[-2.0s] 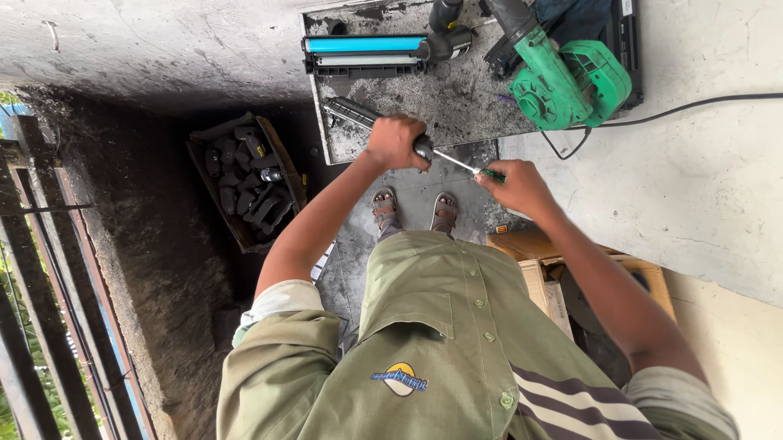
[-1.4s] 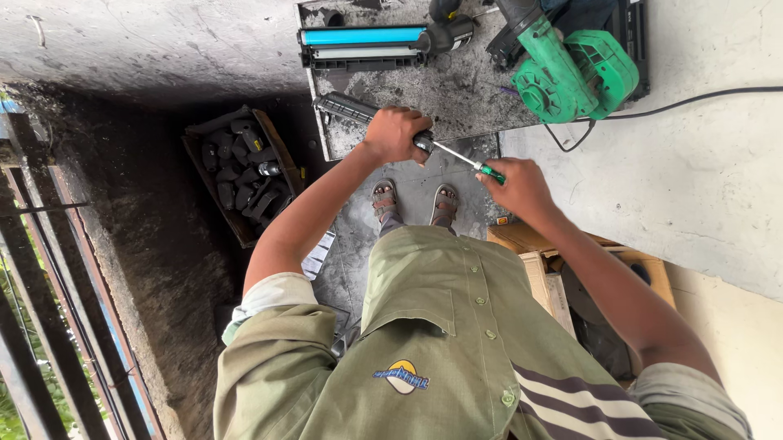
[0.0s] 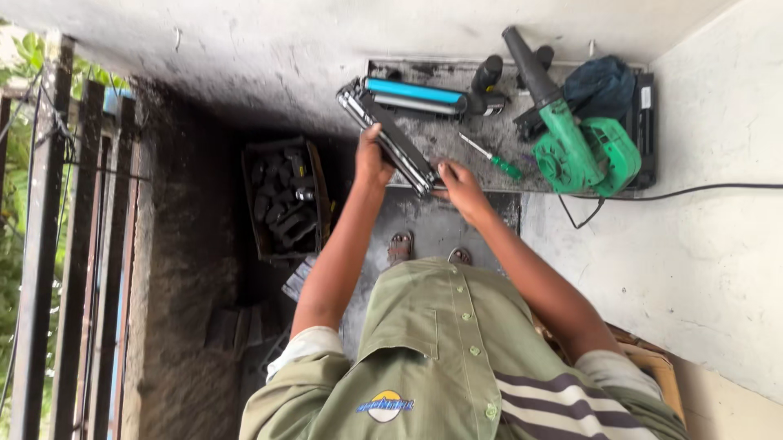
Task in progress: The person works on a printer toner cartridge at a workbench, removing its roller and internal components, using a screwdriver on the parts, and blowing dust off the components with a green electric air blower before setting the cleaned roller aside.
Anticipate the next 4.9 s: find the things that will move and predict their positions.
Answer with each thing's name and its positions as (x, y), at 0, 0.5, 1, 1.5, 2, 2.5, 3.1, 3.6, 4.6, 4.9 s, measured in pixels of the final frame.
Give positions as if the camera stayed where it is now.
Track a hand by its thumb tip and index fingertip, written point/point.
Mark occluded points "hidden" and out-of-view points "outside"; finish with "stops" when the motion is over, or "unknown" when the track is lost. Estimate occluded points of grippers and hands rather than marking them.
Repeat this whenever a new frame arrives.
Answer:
black toner cartridge section with grey roller: (391, 141) (328, 179) (326, 228) (336, 170) (315, 173) (344, 174) (322, 181) (312, 181) (310, 188) (331, 184)
green electric air blower: (577, 149) (574, 149) (566, 153) (528, 227) (513, 247) (484, 245) (485, 242) (490, 253) (476, 248) (468, 247)
left hand: (377, 114)/(389, 116) (314, 166)/(336, 162) (309, 216)/(335, 213) (319, 169)/(334, 160) (316, 163)/(309, 159) (356, 167)/(338, 163) (321, 166)/(308, 183) (309, 168)/(326, 170) (325, 178)/(316, 181) (340, 194)/(318, 182)
right hand: (436, 159)/(426, 157) (599, 161)/(614, 151) (587, 165)/(591, 152) (580, 223)/(579, 208) (566, 244)/(563, 221) (537, 236)/(532, 214) (539, 235)/(535, 213) (546, 244)/(540, 223) (533, 238)/(521, 216) (516, 235)/(509, 215)

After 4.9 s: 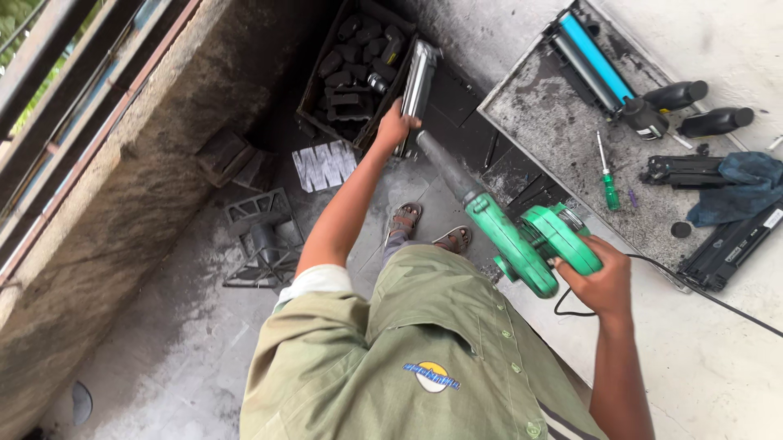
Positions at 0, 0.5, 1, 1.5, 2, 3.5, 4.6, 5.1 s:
black toner cartridge section with grey roller: (415, 97) (435, 124) (421, 106) (403, 121) (453, 143) (515, 132) (537, 137) (537, 137)
green electric air blower: (526, 242) (527, 212) (527, 266) (603, 262) (648, 230) (627, 237) (655, 235) (655, 235)
left hand: (417, 111)/(403, 85) (432, 137)/(425, 110) (423, 112)/(412, 96) (398, 133)/(393, 115) (409, 153)/(422, 124) (481, 151)/(514, 123) (517, 150)/(555, 126) (419, 121)/(421, 87)
right hand: (559, 259)/(566, 238) (553, 234)/(563, 220) (552, 286)/(563, 258) (612, 288)/(630, 274) (655, 245)/(663, 231) (623, 275)/(680, 263) unknown

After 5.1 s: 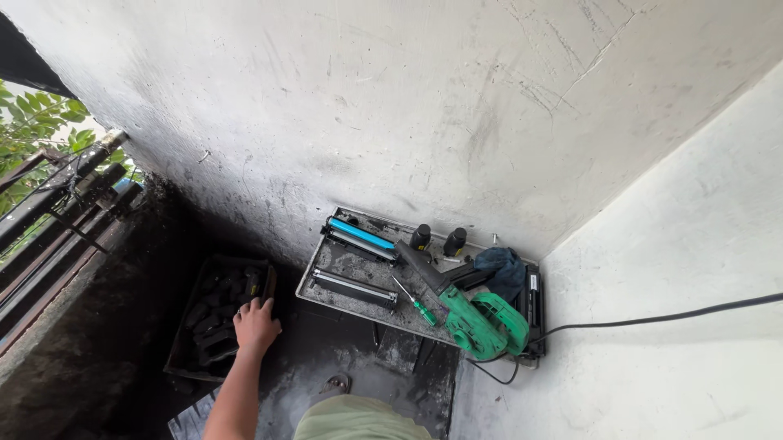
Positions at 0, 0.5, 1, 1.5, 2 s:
green electric air blower: (481, 323) (481, 323) (483, 333) (488, 342) (488, 337)
cartridge section with blue drum: (361, 240) (361, 240) (362, 242) (352, 247) (311, 233)
left hand: (280, 321)/(273, 293) (324, 282)/(330, 265) (358, 262)/(375, 241) (341, 272)/(365, 252) (323, 258)/(317, 251)

